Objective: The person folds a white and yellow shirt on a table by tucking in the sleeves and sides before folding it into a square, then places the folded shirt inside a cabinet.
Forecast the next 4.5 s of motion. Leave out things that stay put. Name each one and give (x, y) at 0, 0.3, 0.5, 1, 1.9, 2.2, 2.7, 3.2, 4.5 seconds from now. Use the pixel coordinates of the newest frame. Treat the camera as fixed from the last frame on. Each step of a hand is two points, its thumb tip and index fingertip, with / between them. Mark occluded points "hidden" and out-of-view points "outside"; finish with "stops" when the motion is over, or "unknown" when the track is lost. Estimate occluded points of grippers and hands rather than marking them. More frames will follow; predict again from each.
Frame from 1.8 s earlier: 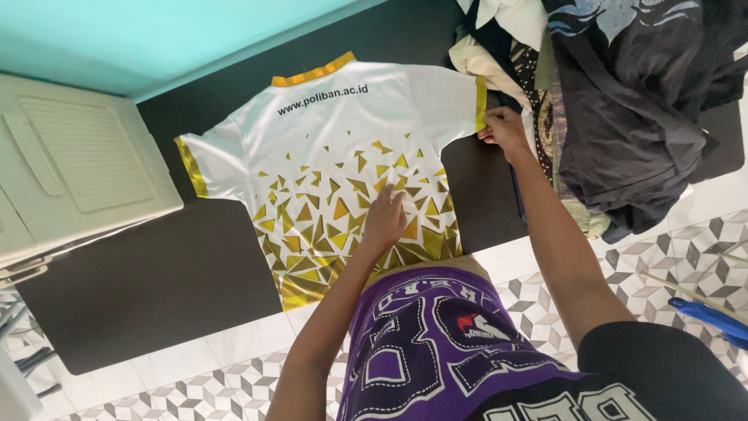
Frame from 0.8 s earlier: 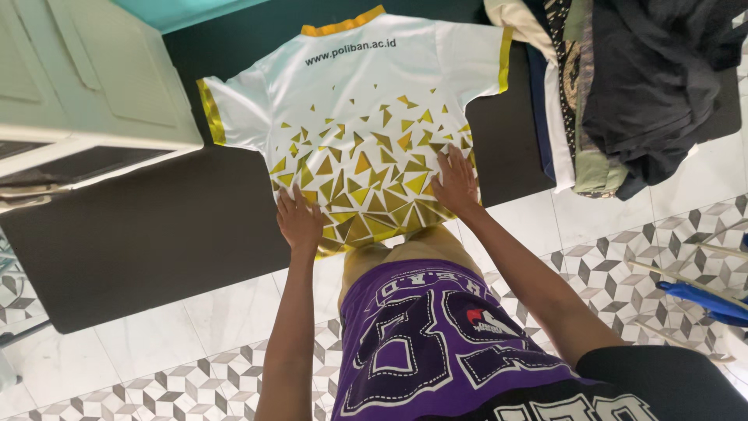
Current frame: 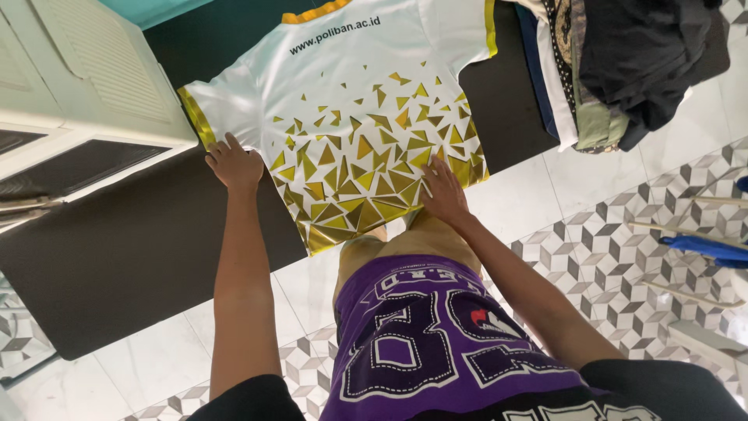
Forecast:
white and yellow shirt: (356, 122) (351, 125) (355, 124) (368, 118) (356, 103) (360, 103) (369, 110) (375, 110) (385, 107)
left hand: (251, 152)/(225, 134) (256, 139)/(231, 122) (256, 131)/(228, 115) (251, 106)/(217, 94) (313, 77)/(285, 52) (341, 123)/(321, 99) (329, 132)/(306, 112) (327, 185)/(306, 166) (384, 201)/(371, 179)
right hand: (423, 191)/(424, 165) (425, 167)/(428, 146) (440, 115)/(447, 91) (444, 25)/outside (374, 57)/(372, 18) (370, 117)/(363, 89) (397, 105)/(398, 72) (429, 137)/(429, 107) (406, 187)/(406, 160)

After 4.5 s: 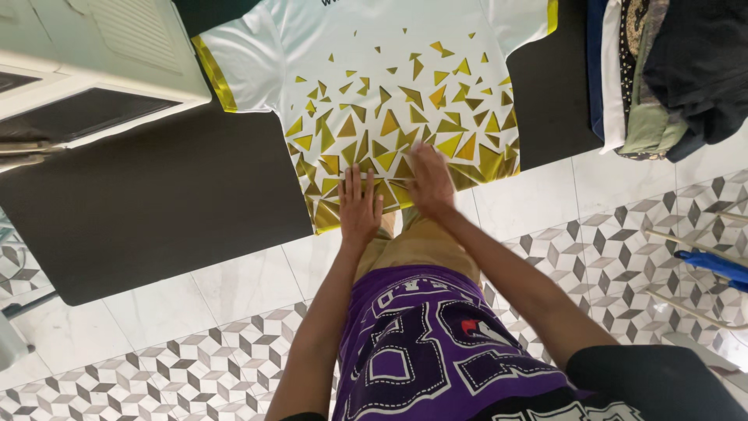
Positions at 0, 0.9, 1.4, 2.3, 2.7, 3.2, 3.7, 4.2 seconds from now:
white and yellow shirt: (394, 90) (400, 96) (401, 93) (392, 66) (393, 69) (402, 84) (391, 102) (380, 109)
left hand: (380, 195)/(369, 169) (378, 208)/(369, 182) (377, 189)/(366, 164) (327, 16)/outside (319, 35)/(292, 5) (351, 124)/(334, 98) (342, 146)/(321, 121) (417, 141)/(406, 116)
right hand: (407, 181)/(410, 152) (410, 185)/(407, 156) (454, 91)/(466, 56) (444, 27)/outside (429, 69)/(427, 32) (470, 91)/(478, 57) (470, 168)/(483, 136) (504, 126)/(508, 116)

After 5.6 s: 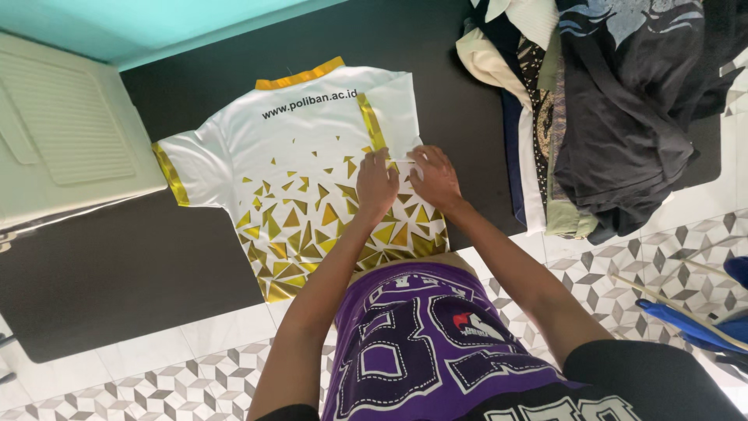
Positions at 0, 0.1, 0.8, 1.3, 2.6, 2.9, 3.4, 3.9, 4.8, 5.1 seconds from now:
white and yellow shirt: (327, 178) (325, 175) (322, 166) (322, 159) (322, 154) (322, 156) (327, 163) (343, 165) (372, 175) (372, 177)
left hand: (392, 170)/(385, 150) (398, 163)/(393, 139) (406, 129)/(406, 104) (416, 119)/(416, 84) (418, 99)/(410, 61) (382, 97)/(371, 62) (322, 187)/(300, 165) (303, 239)/(278, 224) (244, 177)/(240, 185) (243, 167)/(239, 170)
right hand: (414, 171)/(409, 155) (416, 177)/(409, 158) (417, 175)/(413, 151) (419, 172)/(416, 148) (417, 170)/(414, 146) (416, 171)/(412, 148) (416, 169)/(411, 146) (428, 168)/(426, 144) (368, 234)/(365, 209) (368, 234)/(366, 209)

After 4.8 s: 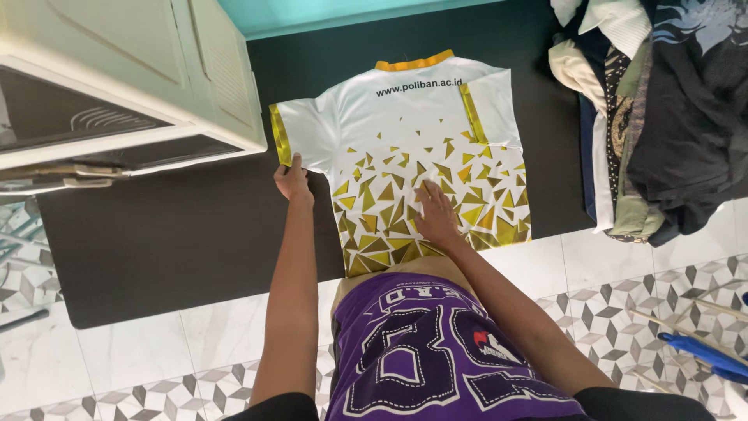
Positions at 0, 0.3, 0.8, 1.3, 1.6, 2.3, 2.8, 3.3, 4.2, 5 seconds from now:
white and yellow shirt: (424, 161) (426, 162) (427, 156) (433, 150) (434, 141) (428, 128) (422, 140) (420, 138) (427, 151) (423, 153)
left hand: (299, 155)/(290, 164) (300, 144)/(294, 147) (357, 172)/(351, 152) (349, 160)/(330, 142) (348, 158)/(340, 145) (349, 145)/(338, 127) (346, 113)/(334, 88) (350, 102)/(344, 74) (373, 210)/(363, 184) (369, 220)/(353, 199)
right hand: (418, 215)/(417, 191) (419, 215)/(418, 191) (420, 206)/(419, 188) (371, 150)/(368, 126) (359, 101)/(361, 79) (370, 94)/(369, 68) (365, 164)/(361, 136) (364, 162)/(360, 133) (394, 204)/(397, 173) (436, 215)/(439, 188)

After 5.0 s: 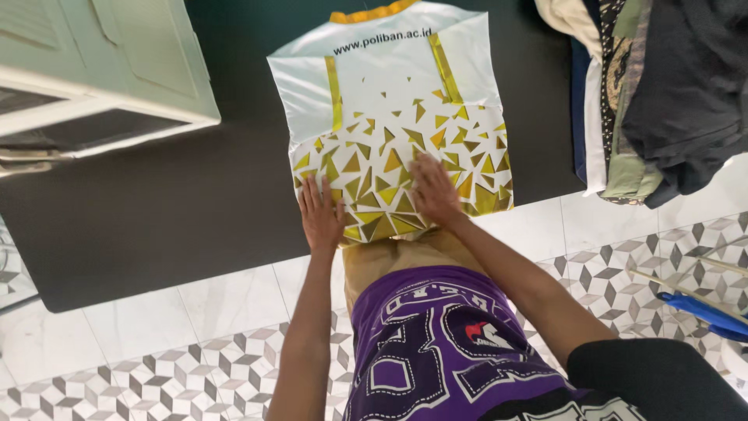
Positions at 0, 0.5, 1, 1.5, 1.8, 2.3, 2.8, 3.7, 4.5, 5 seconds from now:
white and yellow shirt: (395, 123) (385, 100) (376, 87) (371, 94) (380, 103) (394, 124) (395, 95) (369, 88) (349, 78) (350, 91)
left hand: (340, 199)/(322, 177) (365, 177)/(345, 153) (321, 194)/(299, 175) (316, 194)/(295, 177) (323, 175)/(299, 156) (327, 106)/(305, 79) (317, 50)/(294, 22) (305, 169)/(282, 148) (308, 208)/(287, 190) (326, 208)/(306, 188)
right hand: (412, 189)/(415, 161) (413, 167)/(422, 134) (438, 159)/(441, 130) (452, 172)/(458, 147) (461, 139)/(471, 110) (448, 81)/(457, 46) (444, 21)/outside (461, 129)/(471, 100) (449, 168)/(455, 140) (448, 179)/(454, 153)

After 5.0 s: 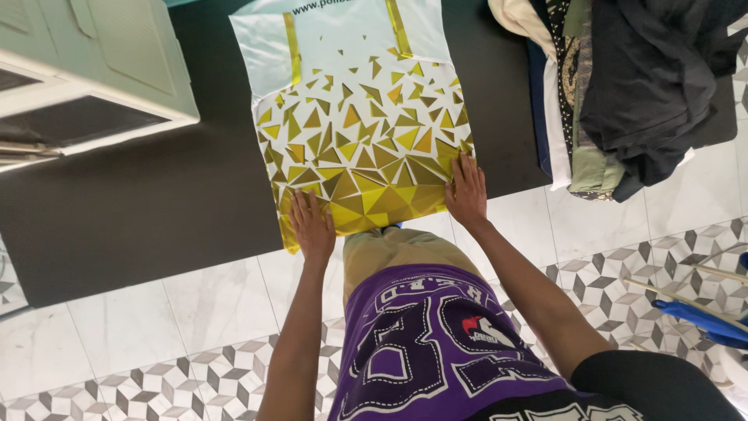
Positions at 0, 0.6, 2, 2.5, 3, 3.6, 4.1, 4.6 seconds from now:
white and yellow shirt: (355, 96) (370, 110) (365, 95) (365, 94) (369, 93) (342, 95) (353, 105) (351, 111)
left hand: (328, 210)/(309, 189) (334, 223)/(320, 200) (504, 157)/(485, 143) (485, 148)/(478, 148) (490, 145)/(484, 146) (428, 161)/(429, 166) (430, 181)/(427, 180) (425, 170)/(428, 177)
right hand: (449, 183)/(455, 158) (458, 196)/(465, 171) (462, 17)/(465, 26) (456, 9)/(461, 11) outside (372, 18)/(375, 11) (466, 163)/(461, 154) (453, 192)/(455, 180)

